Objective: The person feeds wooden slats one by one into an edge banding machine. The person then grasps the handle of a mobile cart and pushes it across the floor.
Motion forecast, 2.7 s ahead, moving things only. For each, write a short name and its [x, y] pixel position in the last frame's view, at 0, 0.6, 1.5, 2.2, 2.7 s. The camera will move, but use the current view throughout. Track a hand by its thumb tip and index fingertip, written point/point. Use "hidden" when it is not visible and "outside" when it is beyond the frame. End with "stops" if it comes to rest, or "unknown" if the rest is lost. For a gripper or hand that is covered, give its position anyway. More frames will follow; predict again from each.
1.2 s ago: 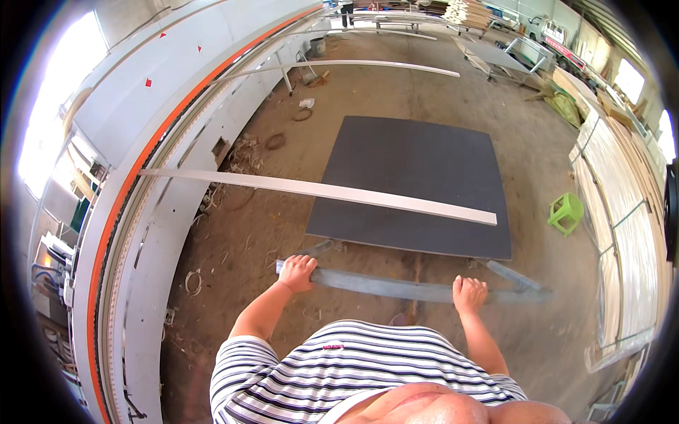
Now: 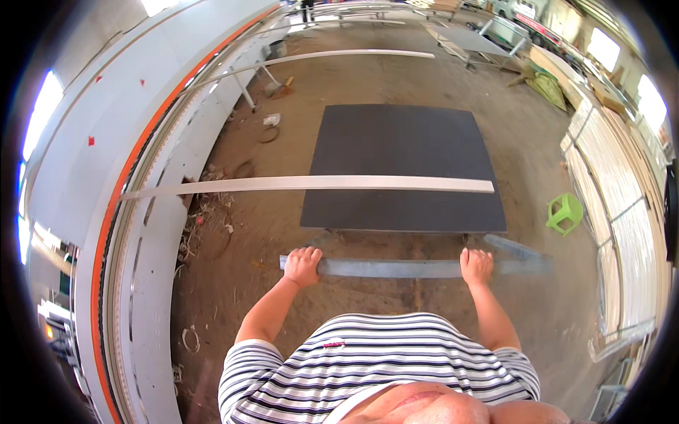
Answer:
metal cart with dark gray board top: [403, 167] [403, 129] [410, 87] [396, 67] [392, 57]
left hand: [318, 269]/[317, 257] [326, 217]/[327, 207] [367, 157]/[367, 148] [372, 122]/[372, 116] [367, 106]/[365, 98]
right hand: [466, 250]/[470, 259] [466, 195]/[469, 200] [471, 129]/[474, 133] [459, 105]/[464, 99] [445, 86]/[447, 82]

